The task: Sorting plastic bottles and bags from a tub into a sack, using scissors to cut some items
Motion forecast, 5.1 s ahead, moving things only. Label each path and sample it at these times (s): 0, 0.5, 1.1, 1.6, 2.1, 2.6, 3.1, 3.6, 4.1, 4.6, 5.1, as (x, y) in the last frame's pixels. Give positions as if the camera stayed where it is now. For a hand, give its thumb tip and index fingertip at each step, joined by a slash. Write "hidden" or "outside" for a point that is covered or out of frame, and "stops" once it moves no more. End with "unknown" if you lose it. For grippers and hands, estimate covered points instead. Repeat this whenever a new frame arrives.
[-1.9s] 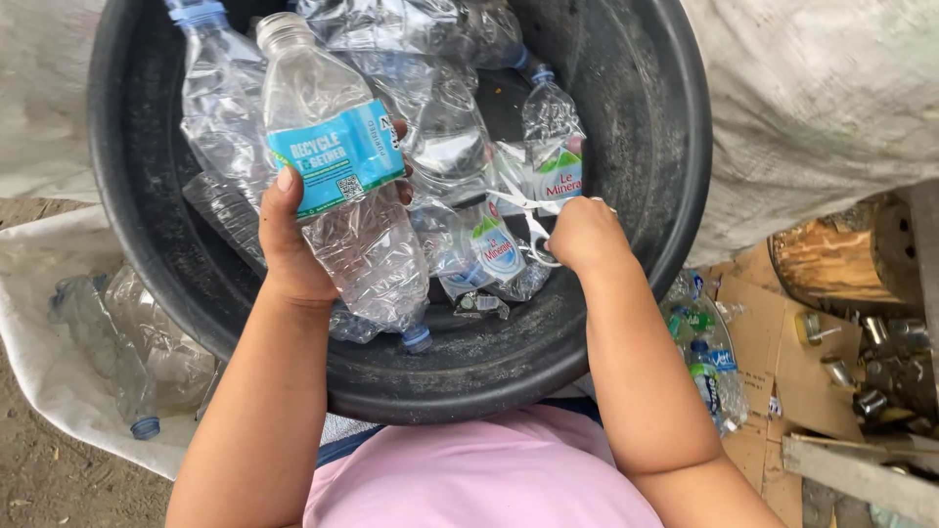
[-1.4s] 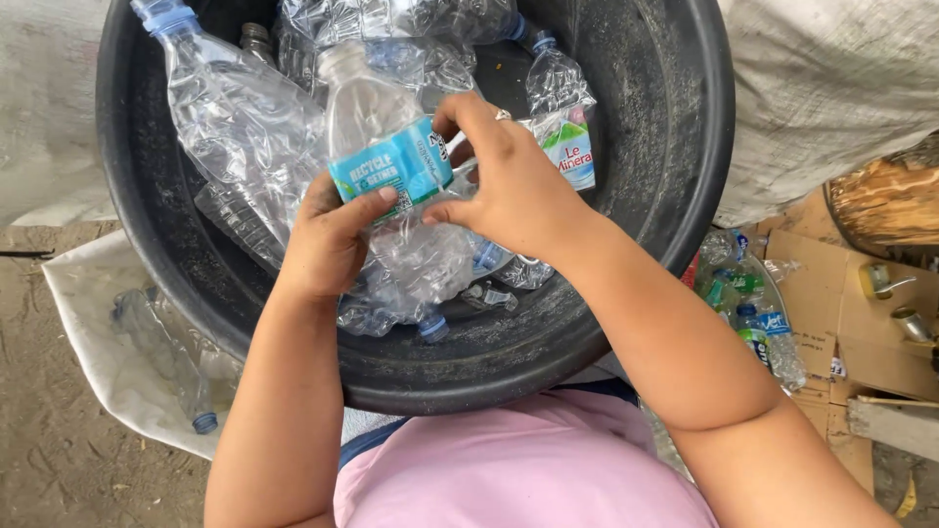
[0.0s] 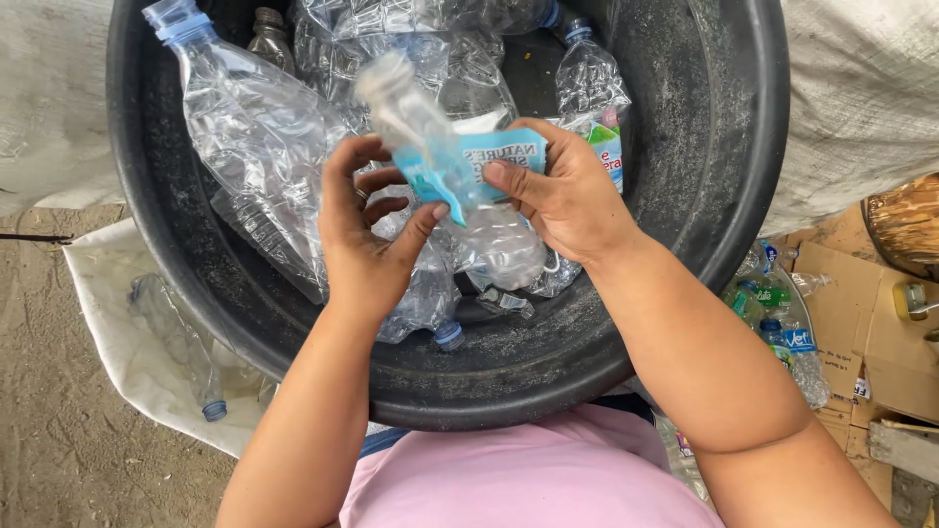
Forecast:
small clear plastic bottle: (452, 173) (394, 154) (386, 153) (436, 196) (424, 205) (406, 208) (379, 214) (264, 225) (229, 181) (460, 164) (425, 169)
light blue bottle label: (477, 164) (457, 165) (480, 136) (466, 201) (465, 197) (476, 200) (507, 191) (539, 307) (552, 249) stops
large crushed clear bottle: (271, 154) (271, 154) (271, 154) (271, 154) (271, 154) (271, 154) (271, 154) (271, 154) (314, 172) (476, 152) (468, 147)
left hand: (449, 203)/(372, 140) (419, 222)/(401, 153) (393, 195)/(374, 152) (435, 203)/(401, 138) (433, 238)/(436, 162) (384, 221)/(406, 164) (335, 215)/(413, 166) (282, 276)/(246, 138) (292, 185)/(208, 159) (446, 245)/(419, 164) (384, 183)/(382, 169)
right hand: (489, 171)/(497, 157) (476, 171)/(487, 163) (548, 126)/(577, 75) (449, 213)/(463, 202) (471, 191)/(479, 200) (486, 190)/(499, 202) (547, 184)/(540, 183) (522, 263)/(528, 231) (563, 140)/(571, 123) (516, 158)/(543, 142) (524, 150)/(538, 104)

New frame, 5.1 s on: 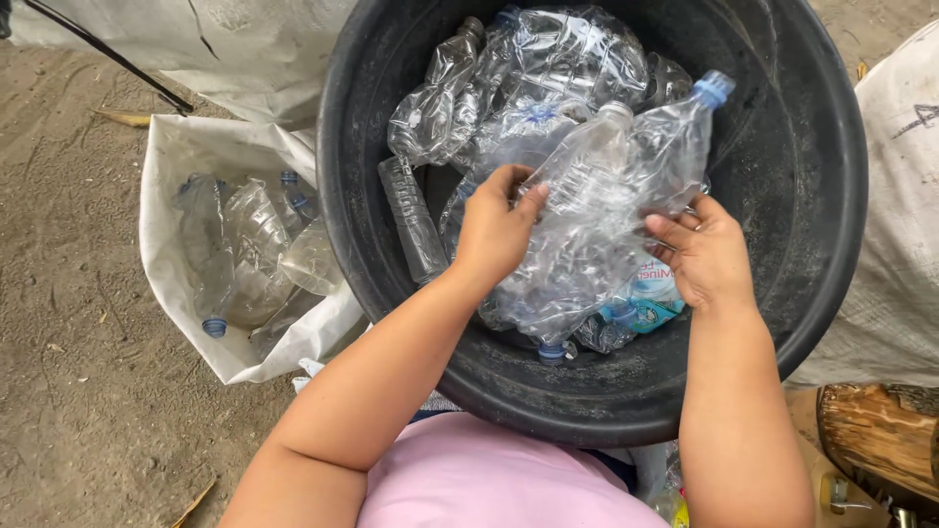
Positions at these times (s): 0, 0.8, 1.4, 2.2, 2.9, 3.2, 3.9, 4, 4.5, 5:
small clear plastic bottle: (578, 198) (587, 176) (161, 258) (107, 275) (107, 275) hidden hidden hidden hidden hidden
large crushed clear bottle: (624, 198) (593, 144) (139, 240) (116, 261) (116, 261) (151, 248) (203, 251) (193, 252) (237, 257) (222, 248)
small white woven sack: (246, 249) (246, 249) (246, 249) (238, 225) (261, 248) (268, 243) (256, 237) (254, 241) (248, 254) (228, 242)
left hand: (543, 193)/(538, 180) (557, 195)/(542, 168) (104, 271)/(139, 261) (227, 354)/(202, 325) (234, 349)/(225, 349) (299, 269)/(234, 246) (294, 266)/(233, 239) (296, 266)/(240, 236) (305, 281)/(272, 252) (290, 265)/(255, 239)
right hand: (648, 221)/(673, 191) (643, 233)/(653, 153) (149, 297)/(223, 214) (305, 334)/(303, 330) (354, 267)/(359, 259) (375, 269)/(377, 266) (346, 259)/(347, 260) (350, 263)/(351, 261) (366, 258)/(363, 263) (361, 247)/(365, 250)

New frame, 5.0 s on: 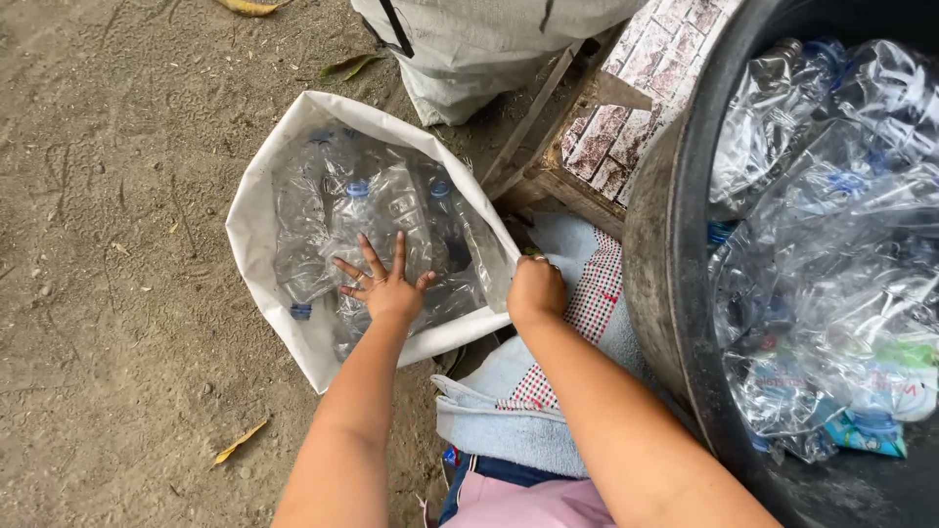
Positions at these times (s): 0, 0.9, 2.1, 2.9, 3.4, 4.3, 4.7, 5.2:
large flattened clear bottle: (851, 271) (851, 271) (798, 285) (731, 350) (438, 294) (440, 273) stops
large flattened clear bottle: hidden hidden hidden (882, 272) (882, 272) (882, 272) (815, 252) (928, 272)
small white woven sack: (374, 235) (381, 260) (431, 268) stops
left hand: (434, 271)/(399, 233) (483, 369)/(470, 331) (776, 308)/(742, 257) (778, 408)/(769, 340) (416, 361)/(389, 333) outside (799, 357)/(775, 351) (925, 360)/(904, 296)
right hand: (530, 275)/(525, 275) (596, 516)/(563, 430) (848, 339)/(868, 328) outside (520, 359)/(527, 309) outside (853, 318)/(862, 293) outside

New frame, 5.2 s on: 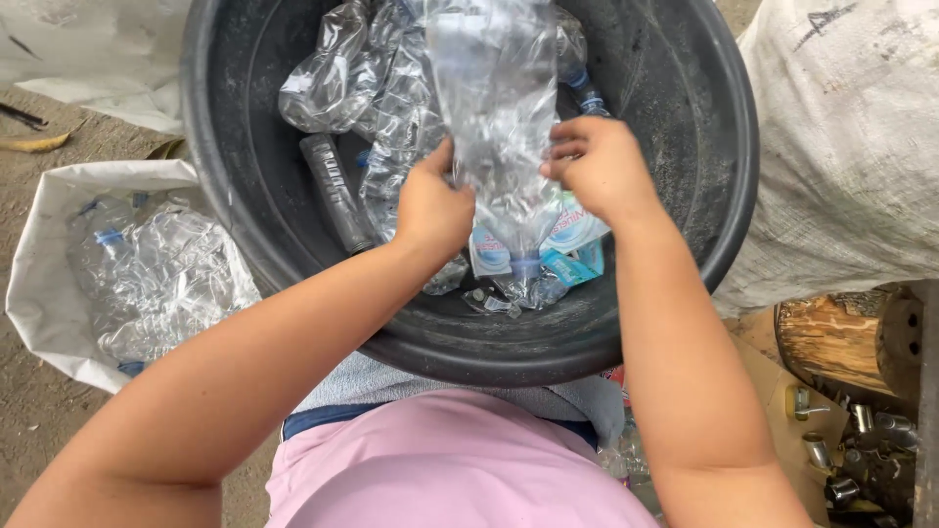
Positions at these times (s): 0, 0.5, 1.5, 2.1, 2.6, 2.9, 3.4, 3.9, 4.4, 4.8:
large flattened clear bottle: (499, 125) (204, 196) (101, 316) (90, 295) stops
large flattened clear bottle: (399, 147) (399, 147) (399, 147) (399, 147) (424, 136) (442, 121) (14, 319) (72, 272) outside outside
small white woven sack: (129, 276) (129, 276) (129, 276) (129, 276) (129, 276) (129, 276) (129, 276) (129, 276) (132, 262) (172, 268)
left hand: (466, 189)/(448, 147) (50, 264)/outside (127, 379)/(114, 365) (392, 181)/(386, 144) (372, 188)/(364, 184) (398, 166)/(376, 149) (23, 383)/outside (167, 336)/(134, 318) (115, 346)/(97, 357) (178, 407)/(181, 413)
right hand: (546, 173)/(554, 134) (208, 250)/(216, 160) (142, 355)/(164, 301) (425, 156)/(437, 129) (433, 220)/(446, 212) (478, 194)/(479, 176) (184, 346)/(167, 271) (222, 307)/(223, 282) (299, 250)/(300, 223) (324, 257)/(319, 238)

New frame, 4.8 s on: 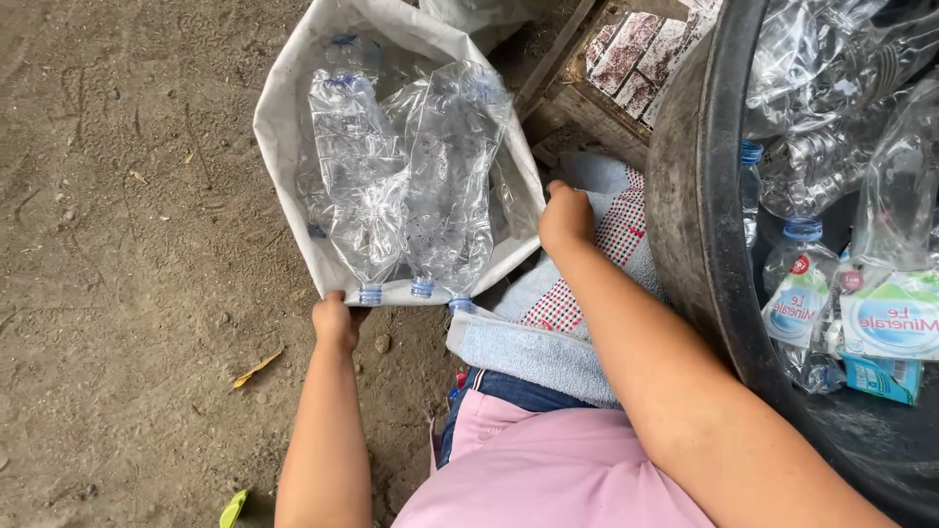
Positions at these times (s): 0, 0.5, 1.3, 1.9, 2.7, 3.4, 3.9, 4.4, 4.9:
large flattened clear bottle: (403, 205) (403, 205) (396, 168) (363, 140) (363, 140) (363, 140) (375, 157) (367, 160) (358, 156)
large flattened clear bottle: (455, 176) (455, 176) (455, 176) (455, 176) (455, 176) (455, 176) (427, 141) (423, 142) (416, 130)
small white woven sack: (396, 158) (383, 156) (395, 166) (365, 150) (357, 154) (350, 141) (355, 164) (350, 155) (344, 156)
left hand: (340, 290)/(335, 293) (272, 258)/(220, 236) (407, 246)/(388, 192) (272, 240)/(275, 237) (285, 251)/(273, 245) (270, 179)/(237, 157) (458, 232)/(444, 203) (460, 233)/(445, 200) (455, 226)/(439, 195)
right hand: (548, 215)/(549, 192) (551, 207)/(545, 203) (542, 212)/(528, 201) (503, 186)/(505, 187) (501, 218)/(502, 228) (477, 232)/(487, 237) (485, 237)/(492, 232) (489, 224)/(492, 228) (492, 218)/(494, 225)

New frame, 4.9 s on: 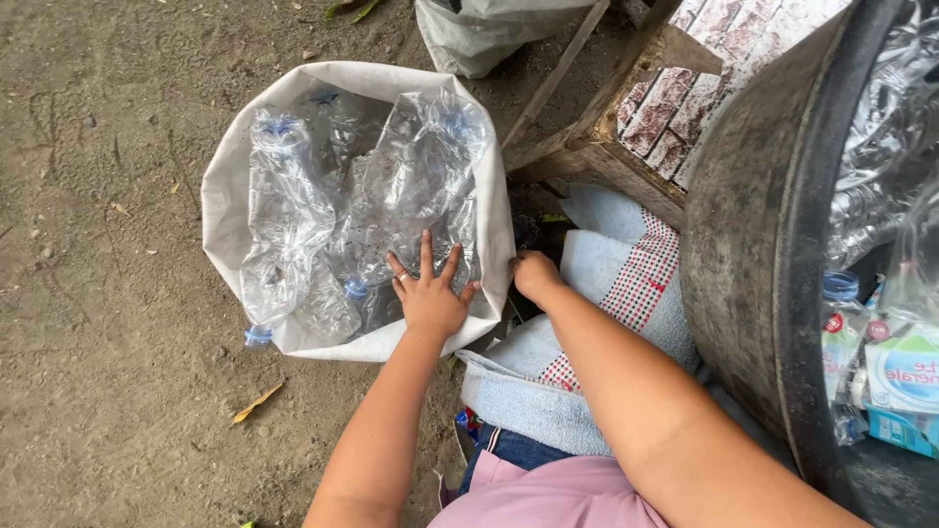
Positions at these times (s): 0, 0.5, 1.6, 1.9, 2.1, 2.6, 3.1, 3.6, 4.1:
large flattened clear bottle: (374, 220) (384, 213) (392, 145) stops
large flattened clear bottle: (282, 220) (282, 220) (282, 220) (354, 169) (359, 170) (338, 177) (314, 201) (341, 303) (358, 341)
large flattened clear bottle: (433, 183) (449, 178) (435, 205) stops
small white woven sack: (355, 213) (363, 215) (371, 229) (399, 203) (396, 208) (383, 208) (367, 179) (349, 174) (361, 227)
left hand: (480, 283)/(459, 247) (472, 286)/(465, 253) (315, 338)/(291, 338) (339, 357)/(328, 351) (354, 360)/(344, 349) (304, 305)/(329, 299) (355, 297)/(366, 298) (289, 304)/(316, 299) (378, 285)/(281, 287)
right hand: (514, 262)/(514, 267) (519, 261)/(515, 272) (537, 270)/(559, 249) (355, 326)/(333, 271) (368, 352)/(339, 303) (383, 339)/(365, 295) (389, 321)/(368, 278) (432, 320)/(420, 318) (539, 167)/(591, 111)

